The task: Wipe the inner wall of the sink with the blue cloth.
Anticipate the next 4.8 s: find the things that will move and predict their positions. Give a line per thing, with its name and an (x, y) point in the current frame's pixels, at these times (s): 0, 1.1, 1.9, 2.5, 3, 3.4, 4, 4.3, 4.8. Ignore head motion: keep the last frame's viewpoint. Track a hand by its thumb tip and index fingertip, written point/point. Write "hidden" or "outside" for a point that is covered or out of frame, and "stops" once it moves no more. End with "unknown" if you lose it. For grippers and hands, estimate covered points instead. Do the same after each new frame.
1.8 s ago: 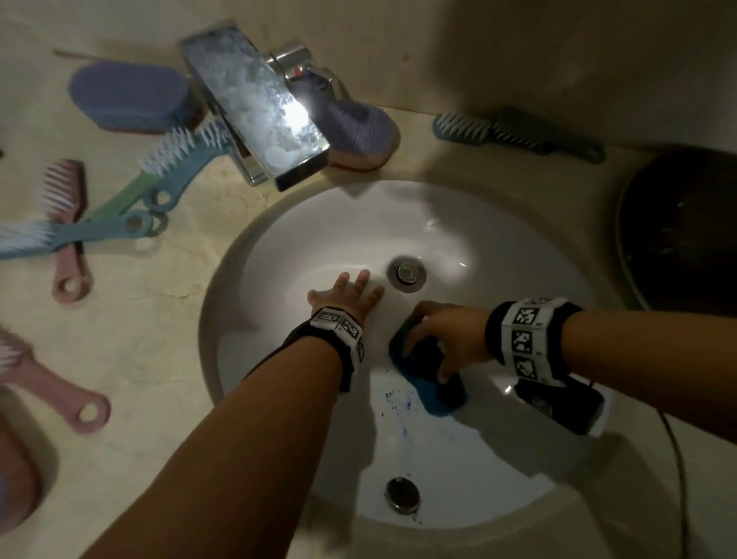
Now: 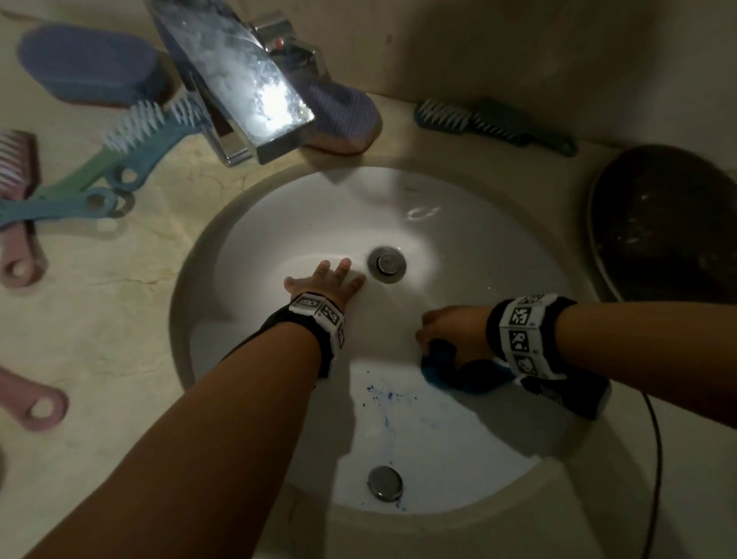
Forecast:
blue cloth: (457, 371) (412, 417) (386, 389) (334, 403) (313, 366) (275, 382) (281, 403) (294, 404) (304, 311)
left hand: (332, 357)/(361, 278) (343, 352)/(366, 278) outside/(155, 409) (233, 522)/(163, 391) (231, 516)/(165, 388) (232, 518)/(166, 386) (235, 523)/(165, 388) (236, 523)/(163, 387) (229, 516)/(163, 385)
right hand: (445, 355)/(434, 352) (418, 408)/(403, 373) (397, 396)/(382, 360) (350, 401)/(323, 389) (322, 375)/(314, 363) (290, 368)/(265, 359) (292, 384)/(275, 387) (305, 384)/(281, 385) (316, 299)/(301, 286)

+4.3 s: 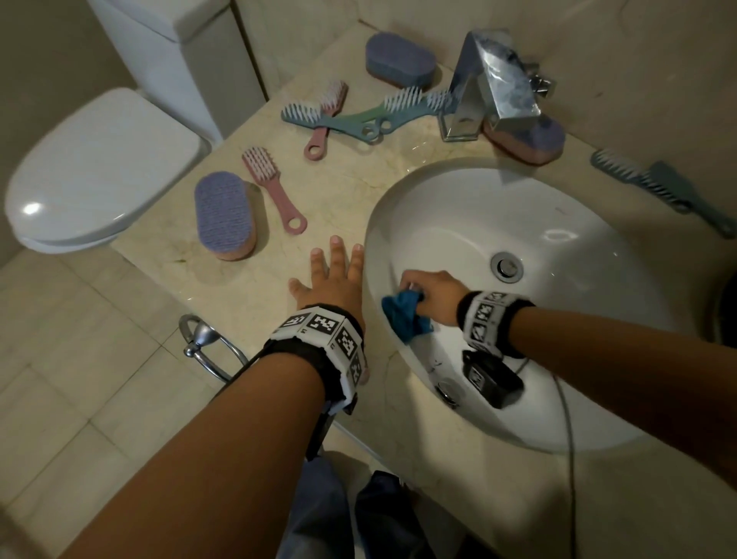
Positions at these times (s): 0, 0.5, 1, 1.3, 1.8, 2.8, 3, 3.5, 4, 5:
blue cloth: (404, 313) (436, 261) (391, 284) (397, 300) (447, 285) (504, 303) (455, 341) (430, 350) (437, 356) (497, 338)
left hand: (352, 347)/(353, 245) (350, 340)/(355, 244) (356, 358)/(356, 244) (353, 338)/(358, 235) (348, 332)/(358, 234) (348, 327)/(359, 234) (348, 331)/(360, 234) (349, 327)/(359, 235) (345, 331)/(360, 235) (344, 324)/(360, 234)
right hand: (419, 304)/(401, 297) (450, 255)/(442, 244) (387, 272)/(391, 256) (392, 297)/(391, 280) (449, 285)/(444, 274) (511, 295)/(507, 284) (458, 336)/(451, 322) (436, 352)/(418, 338) (438, 351)/(421, 336) (497, 336)/(492, 330)

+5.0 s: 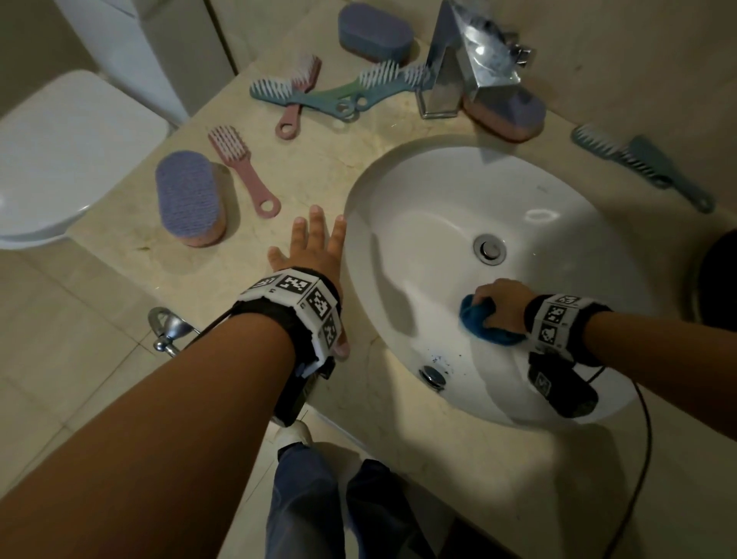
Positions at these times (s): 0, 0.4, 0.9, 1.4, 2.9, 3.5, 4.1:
blue cloth: (481, 320) (504, 319) (481, 351) (439, 356) (405, 344) (407, 342) (417, 336)
left hand: (323, 311)/(337, 216) (330, 333)/(336, 217) (325, 314)/(337, 217) (326, 308)/(337, 216) (324, 314)/(338, 217) (329, 331)/(338, 218) (328, 330)/(338, 216)
right hand: (481, 318)/(476, 313) (504, 308)/(498, 305) (484, 352)/(463, 330) (441, 370)/(420, 336) (402, 354)/(397, 338) (402, 352)/(384, 327) (424, 348)/(405, 334)

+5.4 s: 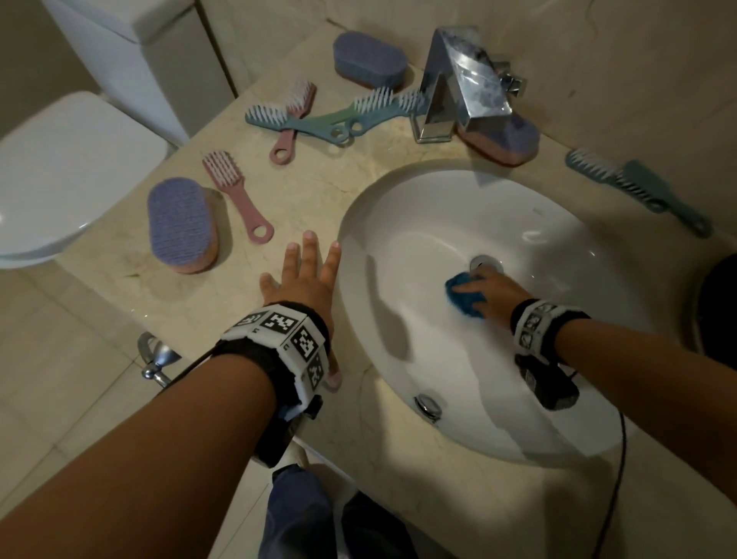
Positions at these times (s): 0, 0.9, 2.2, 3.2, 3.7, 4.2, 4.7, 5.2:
blue cloth: (464, 295) (460, 264) (432, 213) (454, 246) (401, 342) (403, 370) (430, 404) (463, 419)
left hand: (324, 374)/(332, 242) (322, 365)/(332, 243) (320, 358)/(334, 241) (318, 342)/(334, 242) (317, 340)/(333, 242) (314, 339)/(333, 242) (329, 379)/(334, 244) (327, 375)/(334, 244)
right hand: (470, 297)/(460, 293) (461, 269)/(447, 266) (435, 211)/(441, 198) (454, 258)/(454, 241) (415, 352)/(388, 327) (405, 379)/(378, 351) (449, 425)/(418, 399) (453, 424)/(444, 400)

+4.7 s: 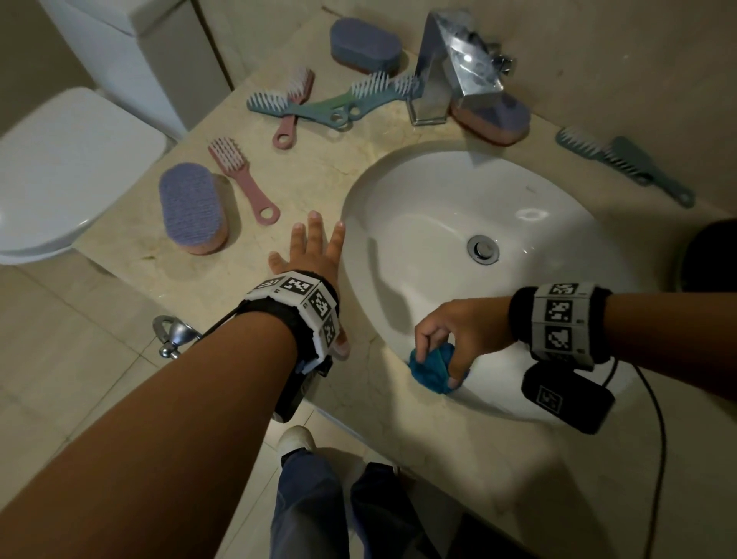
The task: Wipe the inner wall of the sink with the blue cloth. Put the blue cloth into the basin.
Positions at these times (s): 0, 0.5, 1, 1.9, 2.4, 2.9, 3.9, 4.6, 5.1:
blue cloth: (433, 369) (465, 383) (432, 364) (449, 377) (430, 369) (496, 393) (473, 391) (526, 409) (669, 301)
left hand: (338, 349)/(338, 224) (336, 345)/(338, 223) (339, 347)/(337, 222) (338, 348)/(338, 223) (340, 351)/(338, 223) (342, 353)/(336, 225) (342, 351)/(337, 224) (401, 331)/(405, 250) (582, 320)/(578, 256)
right hand: (451, 386)/(422, 365) (456, 388)/(446, 367) (415, 357)/(394, 340) (458, 395)/(423, 370) (435, 384)/(405, 361) (514, 383)/(476, 389) (478, 378)/(456, 385) (554, 389)/(519, 375) outside

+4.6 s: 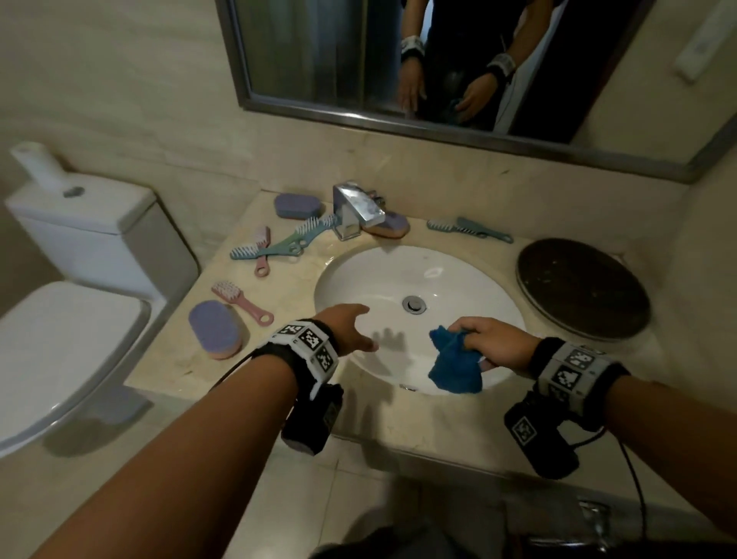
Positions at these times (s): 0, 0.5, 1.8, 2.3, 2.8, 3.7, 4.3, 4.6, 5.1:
blue cloth: (455, 361) (457, 274) outside outside outside outside outside outside outside
left hand: (377, 343)/(363, 304) (434, 289)/(430, 271) outside outside outside outside outside outside outside
right hand: (463, 344)/(444, 344) (478, 265)/(470, 247) (181, 508)/(201, 507) outside (40, 491)/(19, 480) outside/(11, 532) outside outside outside/(119, 483)

